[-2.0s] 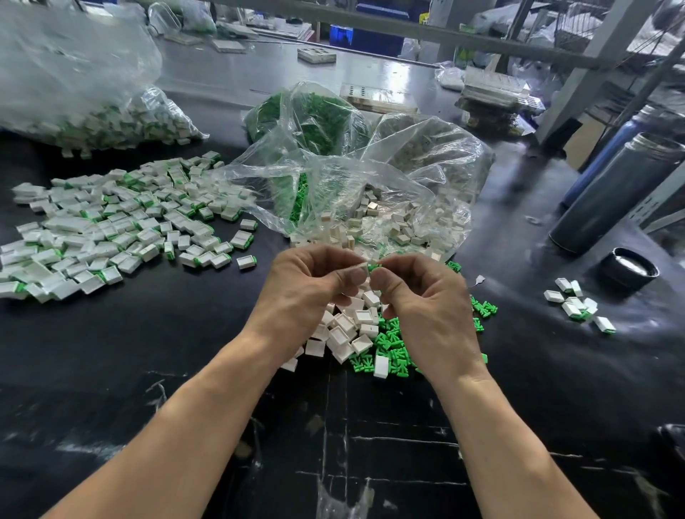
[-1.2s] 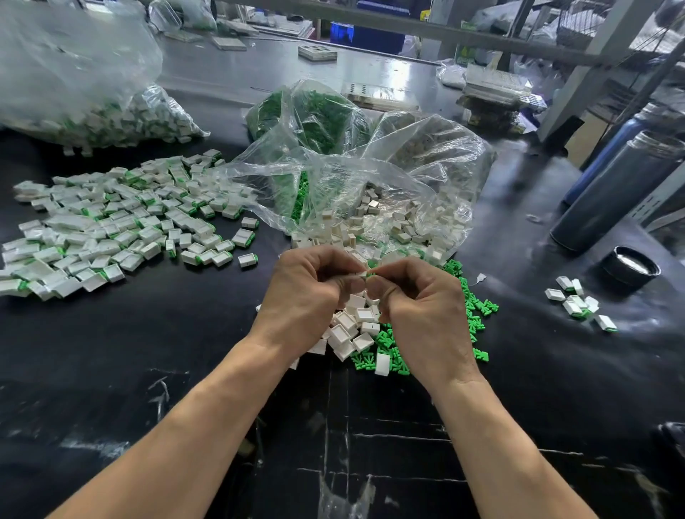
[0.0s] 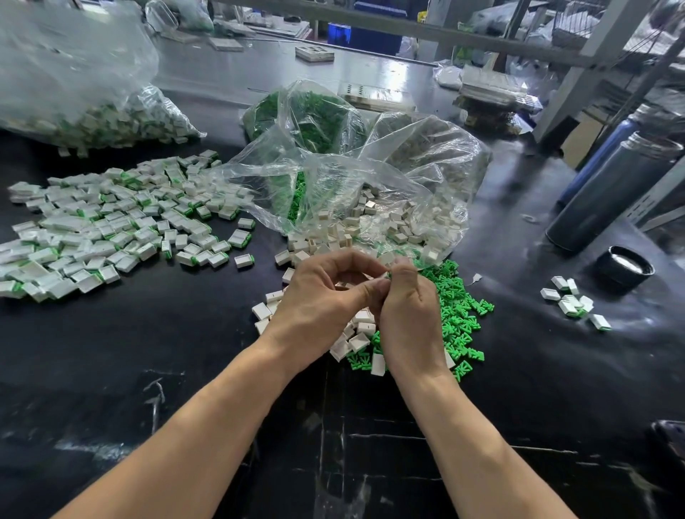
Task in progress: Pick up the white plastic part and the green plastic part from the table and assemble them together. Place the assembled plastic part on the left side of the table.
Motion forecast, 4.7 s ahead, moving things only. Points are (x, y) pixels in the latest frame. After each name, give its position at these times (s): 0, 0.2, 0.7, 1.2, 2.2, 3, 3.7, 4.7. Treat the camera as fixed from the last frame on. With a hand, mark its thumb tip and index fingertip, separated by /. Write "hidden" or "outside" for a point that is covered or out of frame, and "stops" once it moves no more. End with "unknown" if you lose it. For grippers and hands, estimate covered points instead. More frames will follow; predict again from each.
white plastic housing: (381, 276) (381, 275) (379, 274) (379, 272) (364, 268) hidden hidden hidden
green plastic clip: (389, 275) hidden hidden hidden (370, 267) hidden hidden hidden
left hand: (387, 282)/(384, 276) (388, 281)/(385, 276) (387, 282)/(384, 277) (385, 280)/(382, 276) (373, 278)/(364, 265) (243, 252)/(238, 245) (320, 284)/(295, 283) (318, 263)/(315, 250)
right hand: (398, 254)/(355, 286) (404, 254)/(358, 287) (402, 256)/(359, 289) (398, 250)/(351, 283) (372, 264)/(371, 269) (414, 267)/(411, 278) (402, 295)/(412, 292) (409, 283)/(414, 271)

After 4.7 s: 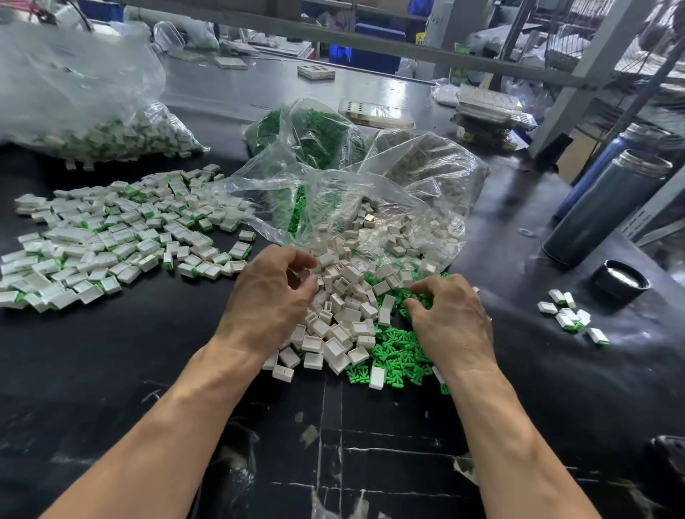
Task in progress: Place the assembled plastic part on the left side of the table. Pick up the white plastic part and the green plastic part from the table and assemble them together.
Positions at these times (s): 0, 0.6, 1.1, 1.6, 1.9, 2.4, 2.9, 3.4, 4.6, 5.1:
white plastic housing: (315, 271) (336, 268) (333, 269) (341, 271) (355, 283) (353, 278) (351, 283) (352, 289) (352, 285) (356, 279)
green plastic clip: hidden hidden hidden (380, 276) (365, 277) (361, 279) (358, 282) (358, 288) (364, 284) (366, 279)
left hand: (317, 276)/(315, 262) (335, 281)/(342, 257) (335, 278)/(342, 254) (346, 280)/(352, 259) (358, 293)/(364, 267) (361, 285)/(359, 268) (353, 289)/(355, 284) (348, 295)/(359, 285) (358, 289)/(363, 279) (354, 288)/(365, 276)
right hand: (407, 296)/(412, 284) (398, 295)/(401, 289) (404, 277)/(409, 283) (387, 276)/(388, 267) (369, 276)/(369, 269) (365, 281)/(365, 279) (362, 286)/(360, 282) (358, 293)/(354, 290) (366, 283)/(359, 290) (370, 283)/(369, 278)

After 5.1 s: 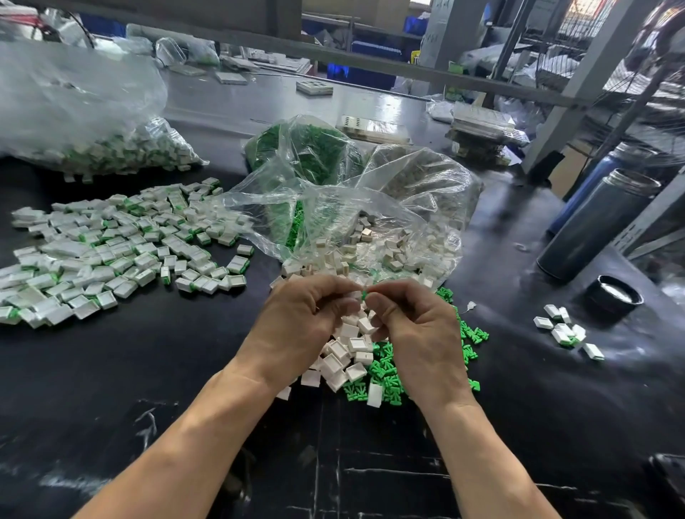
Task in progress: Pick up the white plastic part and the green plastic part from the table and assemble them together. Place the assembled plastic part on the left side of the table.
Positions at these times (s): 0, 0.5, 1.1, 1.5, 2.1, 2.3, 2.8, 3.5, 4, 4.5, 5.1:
white plastic housing: (354, 295) (355, 296) (355, 293) (376, 296) (383, 300) (383, 300) (383, 300) (357, 291) (349, 294) hidden hidden
green plastic clip: (364, 295) (363, 296) (362, 294) (383, 297) (390, 298) (390, 298) hidden hidden hidden hidden hidden
left hand: (352, 304)/(363, 292) (348, 307)/(356, 301) (350, 304)/(358, 301) (375, 302)/(379, 291) (378, 306)/(383, 301) (382, 307)/(384, 300) (385, 306)/(386, 300) (368, 300)/(360, 290) (356, 305)/(354, 290) (244, 281)/(237, 272) (275, 284)/(274, 275)
right hand: (368, 300)/(367, 294) (367, 304)/(366, 300) (371, 301)/(361, 296) (398, 270)/(352, 323) (402, 271)/(377, 328) (401, 275)/(367, 330) (402, 278)/(354, 301) (366, 285)/(364, 289) (382, 287)/(379, 288) (410, 312)/(424, 306) (411, 313)/(420, 304)

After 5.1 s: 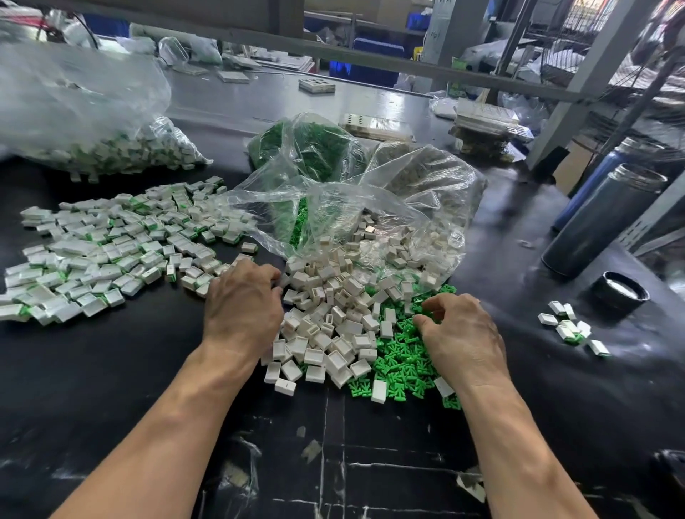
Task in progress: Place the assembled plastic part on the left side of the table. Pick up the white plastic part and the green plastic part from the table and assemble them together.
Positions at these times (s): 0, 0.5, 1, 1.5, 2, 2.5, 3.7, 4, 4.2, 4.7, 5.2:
white plastic housing: hidden hidden (338, 279) (363, 288) (363, 292) (362, 297) (358, 296) (363, 291) (371, 294) (388, 306) (390, 305)
green plastic clip: hidden hidden hidden (377, 284) (372, 289) (368, 296) (364, 295) (371, 291) (381, 294) (394, 305) (397, 304)
left hand: (279, 282)/(278, 272) (290, 281)/(287, 275) (344, 285)/(336, 275) (368, 295)/(368, 287) (364, 299)/(367, 292) (362, 302)/(366, 295) (349, 303)/(358, 299) (361, 300)/(363, 294) (372, 298)/(371, 291) (392, 313)/(388, 304) (394, 307)/(389, 301)
right hand: (415, 310)/(424, 301) (407, 305)/(415, 297) (416, 284)/(414, 283) (382, 285)/(381, 279) (377, 289)/(378, 289) (369, 298)/(372, 302) (368, 304)/(366, 304) (390, 283)/(373, 287) (406, 267)/(365, 304) (405, 276)/(363, 297) (405, 273)/(359, 294)

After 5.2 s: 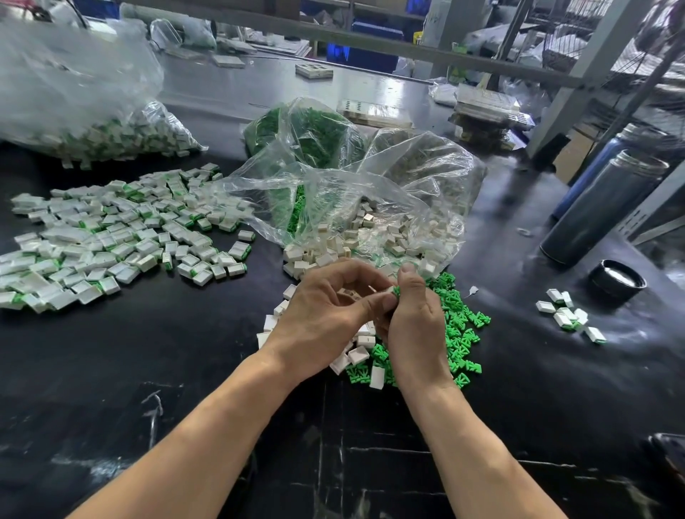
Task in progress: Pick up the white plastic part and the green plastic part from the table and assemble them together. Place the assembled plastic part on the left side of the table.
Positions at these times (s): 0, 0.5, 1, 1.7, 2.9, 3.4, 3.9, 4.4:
white plastic housing: (389, 291) (387, 292) (386, 291) hidden (355, 282) hidden hidden hidden
left hand: (392, 294)/(388, 287) (391, 296)/(386, 289) (389, 298)/(385, 290) (388, 298)/(385, 291) (366, 291)/(361, 276) (262, 267)/(256, 255) (289, 262)/(287, 258) (346, 303)/(344, 294)
right hand: (404, 259)/(357, 280) (408, 265)/(365, 305) (407, 266)/(375, 312) (407, 267)/(366, 306) (383, 272)/(379, 285) (420, 277)/(420, 289) (403, 300)/(411, 309) (405, 299)/(406, 309)

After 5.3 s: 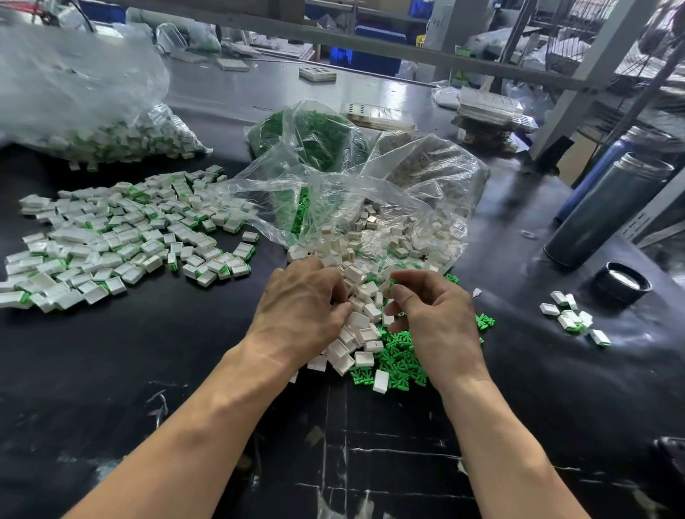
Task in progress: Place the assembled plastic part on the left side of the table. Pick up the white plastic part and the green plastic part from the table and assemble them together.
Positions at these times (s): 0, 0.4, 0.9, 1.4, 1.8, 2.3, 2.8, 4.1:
white plastic housing: hidden (357, 277) (367, 279) (367, 279) (358, 279) (362, 283) (363, 280) (390, 290)
green plastic clip: (392, 281) (381, 280) (377, 277) (375, 277) (369, 281) (370, 283) (370, 279) (395, 288)
left hand: (356, 301)/(345, 297) (361, 282)/(355, 275) (365, 287)/(371, 273) (367, 286)/(369, 274) (360, 281)/(363, 274) (356, 290)/(363, 285) (358, 287)/(364, 277) (400, 295)/(397, 293)
right hand: (394, 286)/(392, 275) (386, 281)/(386, 275) (382, 276)/(381, 273) (377, 279)/(380, 275) (369, 286)/(371, 284) (371, 292)/(371, 290) (375, 284)/(374, 284) (412, 269)/(365, 291)

